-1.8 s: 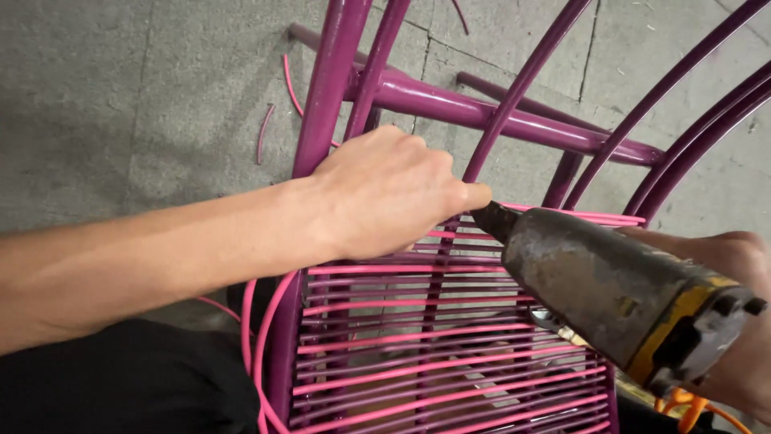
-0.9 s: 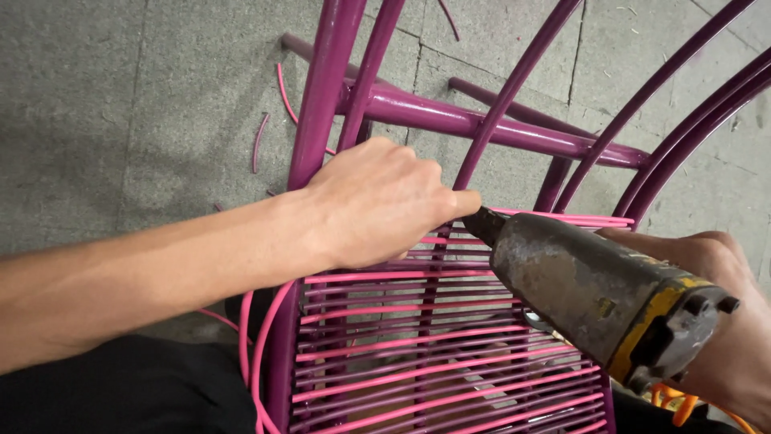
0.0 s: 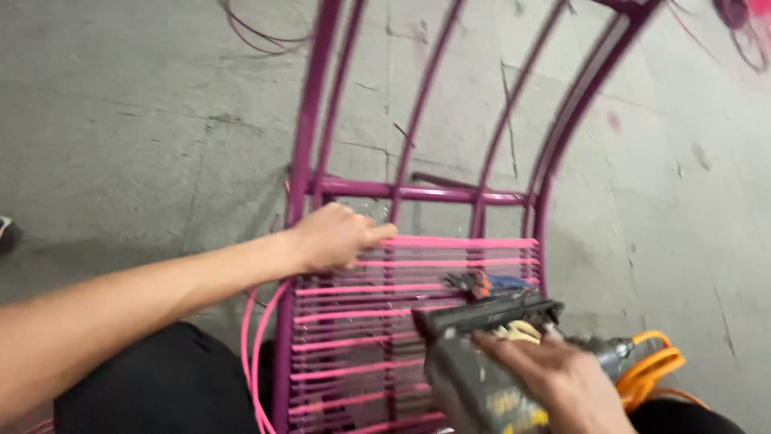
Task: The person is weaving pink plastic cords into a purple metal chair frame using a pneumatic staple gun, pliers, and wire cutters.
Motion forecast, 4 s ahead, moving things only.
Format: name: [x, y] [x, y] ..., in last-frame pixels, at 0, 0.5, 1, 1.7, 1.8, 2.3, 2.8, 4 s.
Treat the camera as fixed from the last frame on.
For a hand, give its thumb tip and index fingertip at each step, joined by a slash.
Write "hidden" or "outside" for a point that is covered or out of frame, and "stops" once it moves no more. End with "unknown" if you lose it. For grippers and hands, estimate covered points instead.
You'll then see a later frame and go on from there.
grey pneumatic staple gun: [488, 362] [669, 368] [562, 383] [548, 379] [549, 378] [546, 385] [554, 391] [615, 394]
pair of pink plastic cords: [379, 241] [410, 346] stops
left hand: [356, 257]/[389, 238] [487, 304]/[480, 280] outside/[488, 342] outside/[496, 380] outside/[506, 403] outside/[508, 399] outside/[503, 407] [517, 430]/[545, 413]
right hand: [518, 398]/[484, 334] [642, 387]/[640, 347] [578, 342]/[570, 346] [562, 344]/[555, 356] [562, 343]/[554, 355] [567, 350]/[559, 360] [577, 354]/[568, 368] [659, 375]/[641, 379]

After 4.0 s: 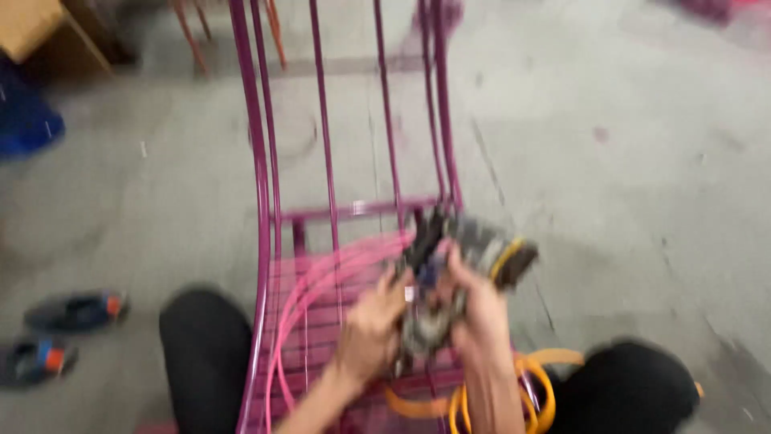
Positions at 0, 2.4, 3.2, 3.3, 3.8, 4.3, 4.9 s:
grey pneumatic staple gun: [446, 275] [401, 290] [397, 278] [399, 279] [393, 288] [402, 290] [457, 291]
silver strip of staples: hidden hidden [363, 270] [363, 270] [361, 275] [367, 275] [421, 252]
left hand: [392, 320]/[407, 302] [381, 400]/[346, 364] [377, 390]/[359, 353] [376, 390]/[358, 351] [374, 386]/[360, 356] [359, 384]/[355, 353] [271, 353]/[303, 313]

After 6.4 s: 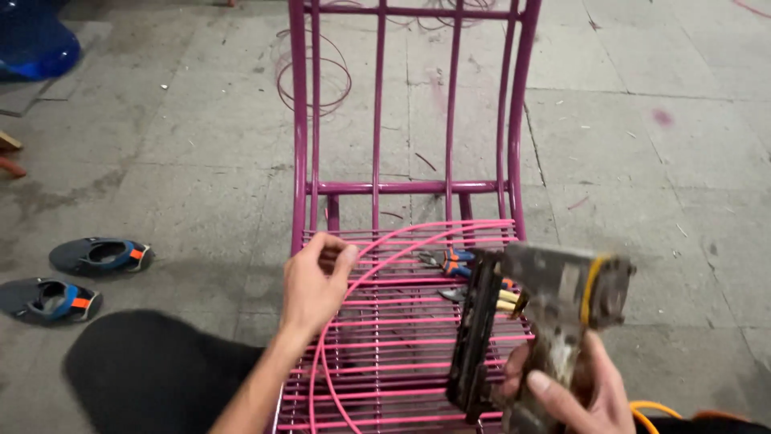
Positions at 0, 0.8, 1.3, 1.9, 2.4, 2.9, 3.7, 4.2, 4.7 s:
grey pneumatic staple gun: [542, 319] [462, 343] [457, 334] [451, 323] [454, 313] stops
pair of pink plastic cords: [355, 263] [366, 242] [364, 216] [360, 218] [359, 214] [344, 206] [375, 219] [382, 213] [376, 217]
left hand: [350, 245]/[345, 249] [371, 242]/[369, 247] [362, 218]/[369, 212] [358, 215]/[354, 220] [354, 212]/[348, 214] [319, 209]/[315, 212] [370, 216]/[368, 219] [359, 224]/[381, 207] [357, 223]/[375, 209]
right hand: [534, 380]/[538, 321] [477, 387]/[459, 355] unknown

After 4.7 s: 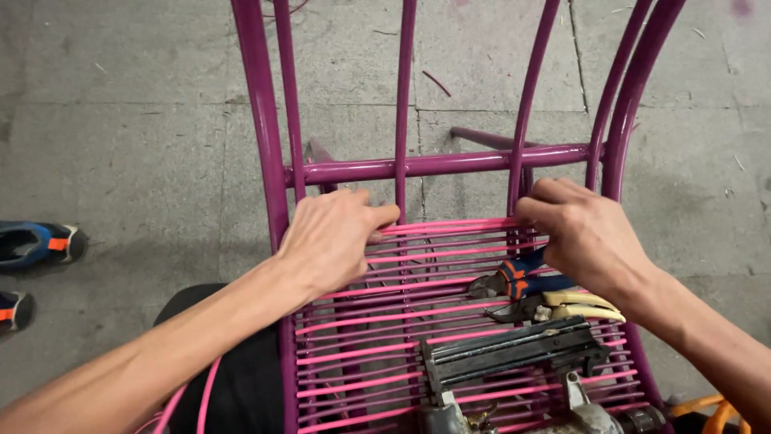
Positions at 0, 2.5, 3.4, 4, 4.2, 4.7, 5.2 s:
grey pneumatic staple gun: [516, 388] hidden [553, 284] [572, 299] [569, 295] [570, 295] [544, 294]
left hand: [360, 244]/[385, 221] [356, 241]/[379, 225] [371, 250]/[376, 229] [372, 244]/[374, 230] [373, 242]/[374, 230] [374, 251]/[376, 228] [369, 259]/[389, 227]

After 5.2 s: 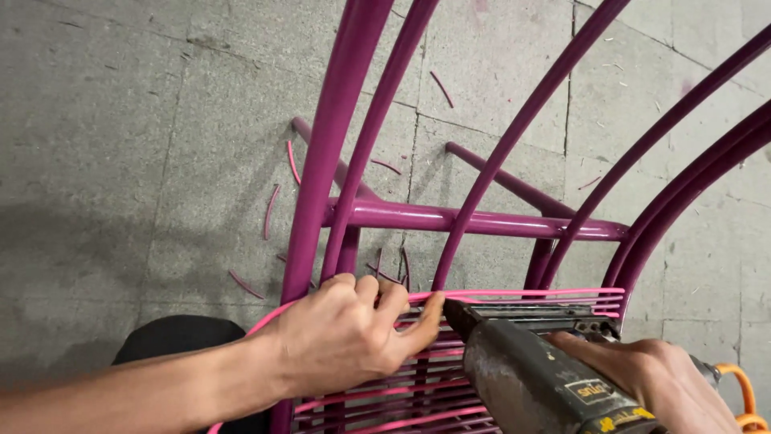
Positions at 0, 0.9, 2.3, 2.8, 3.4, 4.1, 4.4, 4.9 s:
grey pneumatic staple gun: [536, 364] [549, 366] [519, 373] outside outside stops
pair of pink plastic cords: [417, 297] [420, 294] [414, 303] [402, 292] [368, 316] [315, 316] [288, 317] [273, 301]
left hand: [395, 331]/[426, 296] [408, 318]/[412, 299] [392, 324]/[416, 305] [368, 307]/[409, 282] [379, 331]/[361, 311] [329, 318]/[276, 312] [265, 319]/[256, 298] [229, 287]/[259, 273]
right hand: [579, 385]/[562, 335] [599, 392]/[583, 347] [556, 429]/[526, 358] outside outside/[481, 430] [393, 314]/[399, 311] [399, 314]/[402, 309] [409, 318]/[381, 306]

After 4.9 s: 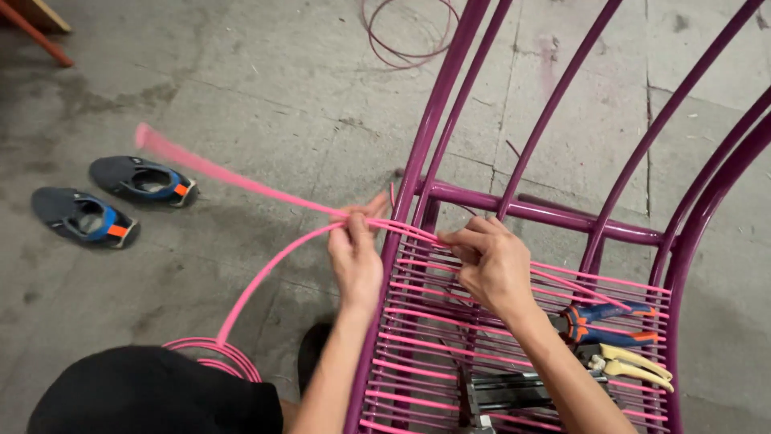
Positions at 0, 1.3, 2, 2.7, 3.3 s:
pair of pink plastic cords: [379, 224] [405, 238] [393, 238] stops
left hand: [359, 210]/[374, 208] [373, 239]/[383, 244] [355, 219]/[364, 221] [363, 205]/[375, 220] [362, 203]/[377, 220]
right hand: [463, 251]/[444, 239] [462, 245]/[450, 238] [451, 252]/[432, 240] [447, 255]/[421, 234] [572, 348]/[558, 313]

